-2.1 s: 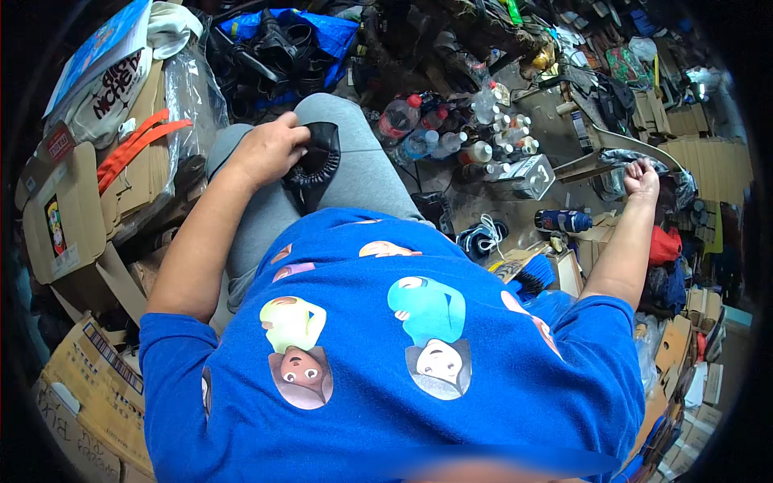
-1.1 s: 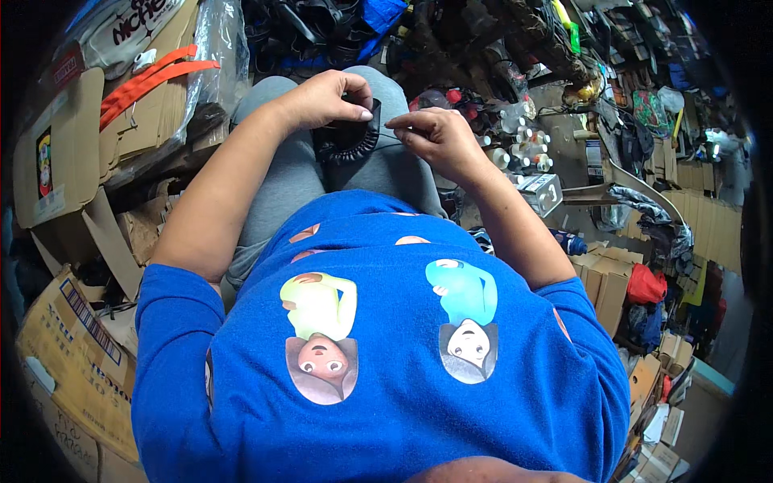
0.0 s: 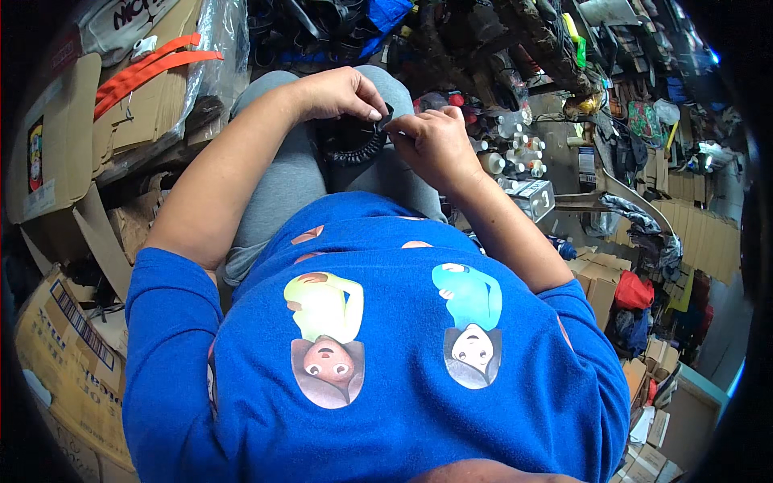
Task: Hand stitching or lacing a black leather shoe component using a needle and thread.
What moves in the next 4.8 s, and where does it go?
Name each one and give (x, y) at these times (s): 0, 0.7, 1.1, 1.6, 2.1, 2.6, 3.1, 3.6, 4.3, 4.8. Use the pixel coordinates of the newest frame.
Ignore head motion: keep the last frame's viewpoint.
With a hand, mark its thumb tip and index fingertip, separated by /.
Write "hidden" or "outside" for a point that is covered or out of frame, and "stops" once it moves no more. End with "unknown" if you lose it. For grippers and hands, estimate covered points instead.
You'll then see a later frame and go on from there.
black thread with needles: (389, 135) (400, 129) (344, 121) (345, 136) (352, 134) (347, 135) (321, 127) (354, 142) (373, 136) (375, 137)
left hand: (377, 120)/(387, 116) (383, 129)/(396, 121) (325, 107)/(353, 93) (345, 139)/(348, 133) (340, 146)/(347, 133) (333, 138)/(339, 129) (271, 119)/(273, 113) (334, 153)/(343, 144) (337, 140)/(357, 133) (349, 133)/(362, 129)
right hand: (399, 138)/(391, 132) (405, 138)/(399, 130) (411, 148)/(400, 135) (418, 153)/(397, 134) (417, 162)/(395, 141) (416, 163)/(396, 142) (414, 164)/(394, 144) (416, 162)/(393, 143) (410, 135)/(395, 134) (414, 140)/(393, 136)

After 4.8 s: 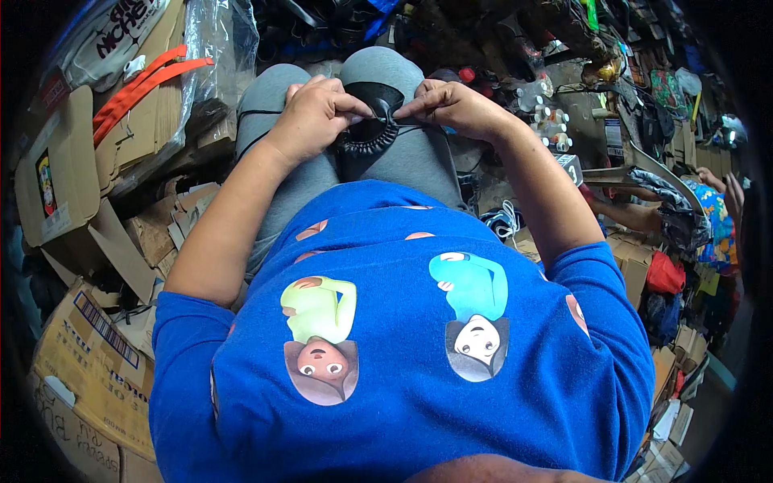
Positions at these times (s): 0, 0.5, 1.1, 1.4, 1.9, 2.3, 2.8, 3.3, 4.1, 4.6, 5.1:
left hand: (351, 119)/(365, 113) (351, 125)/(366, 120) (353, 128)/(368, 120) (348, 139)/(367, 126) (339, 130)/(365, 119) (337, 129)/(365, 119) (342, 141)/(368, 127) (335, 137)/(364, 126) (350, 125)/(363, 109) (339, 126)/(365, 115) (352, 118)/(370, 110)

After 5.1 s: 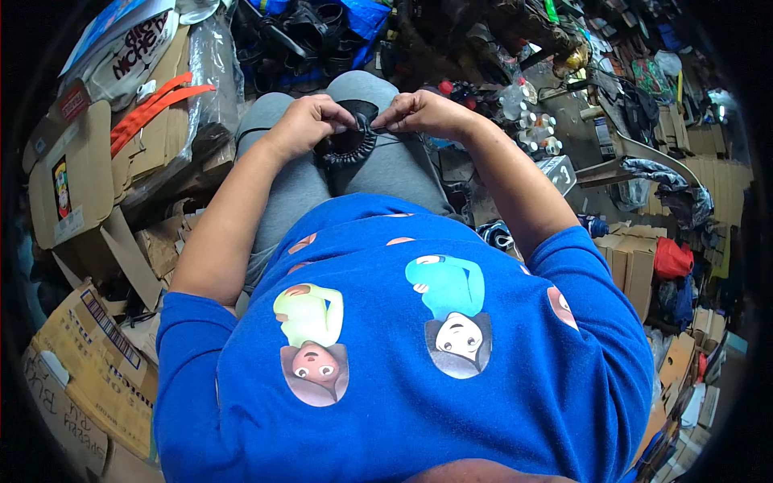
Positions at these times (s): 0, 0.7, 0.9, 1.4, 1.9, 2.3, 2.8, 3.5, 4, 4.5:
black thread with needles: (368, 133) (372, 133) (367, 132) (369, 133) (365, 128) (389, 128) (359, 126) (294, 135) (324, 133) (315, 128)
left hand: (339, 133)/(355, 124) (350, 132)/(348, 129) (350, 131)/(348, 128) (348, 139)/(350, 126) (338, 137)/(336, 132) (347, 132)/(349, 127) (340, 132)/(343, 130) (197, 141)/(199, 141) (242, 169)/(243, 161) unknown
right hand: (394, 132)/(374, 126) (389, 135)/(375, 123) (390, 137)/(375, 124) (383, 136)/(372, 125) (388, 126)/(391, 125) (419, 131)/(423, 135) (385, 129)/(388, 123) (415, 73)/(414, 79) (419, 128)/(415, 117) (568, 142)/(568, 133)

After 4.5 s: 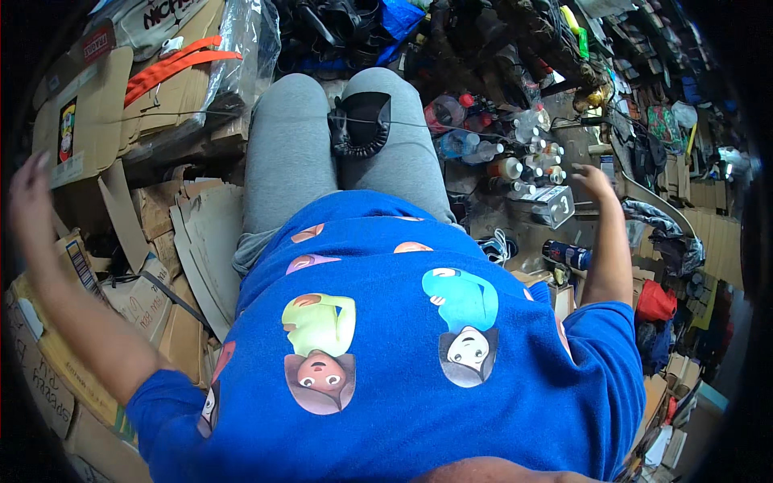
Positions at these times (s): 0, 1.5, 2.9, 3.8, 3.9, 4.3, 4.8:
black leather shoe piece: (361, 124) (371, 137) (367, 121) (367, 121) (367, 121) (381, 123) (374, 132)
black thread with needles: (332, 118) (400, 136) (363, 131) (312, 125) (336, 122) (285, 132) (398, 128)
right hand: (574, 178)/(576, 170) (421, 140)/(405, 135) (408, 138)/(409, 122) (485, 128)/(484, 101) (457, 105)/(447, 74) (403, 119)/(414, 121) (399, 128)/(414, 137)

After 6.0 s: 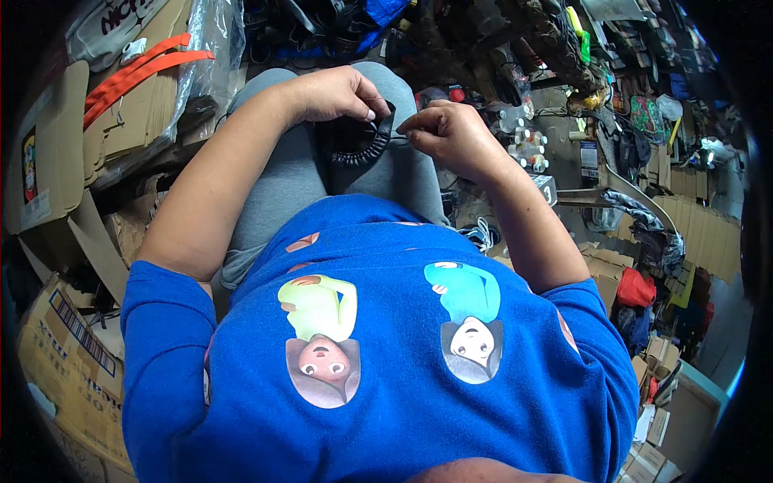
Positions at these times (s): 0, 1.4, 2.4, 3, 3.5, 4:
black thread with needles: (396, 136) (387, 127) (368, 130) (374, 130) (364, 131) (374, 129)
left hand: (369, 120)/(388, 115) (364, 124)/(379, 114) (332, 136)/(353, 124) (340, 129)/(356, 123) (342, 139)/(355, 123) (361, 134)/(360, 123)
right hand: (413, 139)/(404, 130) (393, 132)/(386, 125) (413, 137)/(392, 127) (407, 134)/(389, 126) (399, 143)/(387, 126) (385, 132)/(385, 129)

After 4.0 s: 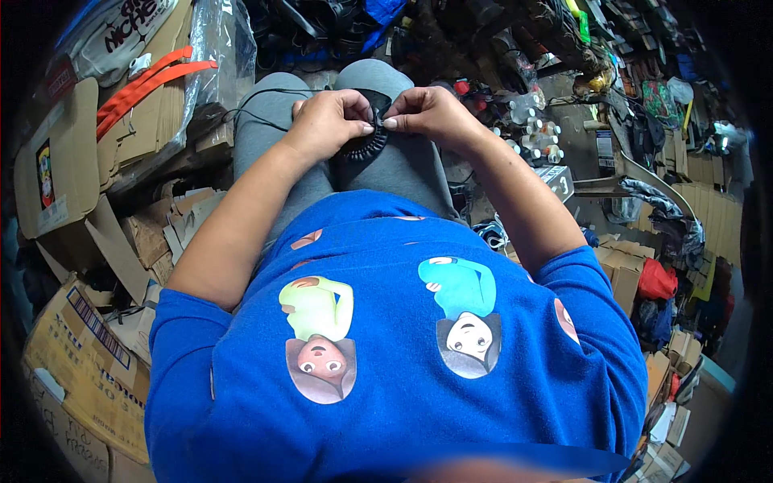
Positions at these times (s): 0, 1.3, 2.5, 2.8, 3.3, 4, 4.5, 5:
black leather shoe piece: (366, 127) (357, 126) (356, 121) (356, 121) (359, 131) (361, 136) (357, 141) (350, 133)
black thread with needles: (377, 124) (365, 121) (306, 121) (387, 123) (390, 120) (381, 127) (371, 124) (356, 129)
left hand: (365, 130)/(363, 119) (317, 129)/(328, 123) unknown
right hand: (387, 126)/(387, 123) (406, 120)/(408, 116) (572, 161)/(573, 157) (449, 121)/(436, 108) (411, 117)/(399, 112) (405, 132)/(390, 128) (402, 119)/(384, 125) (384, 128)/(381, 121)

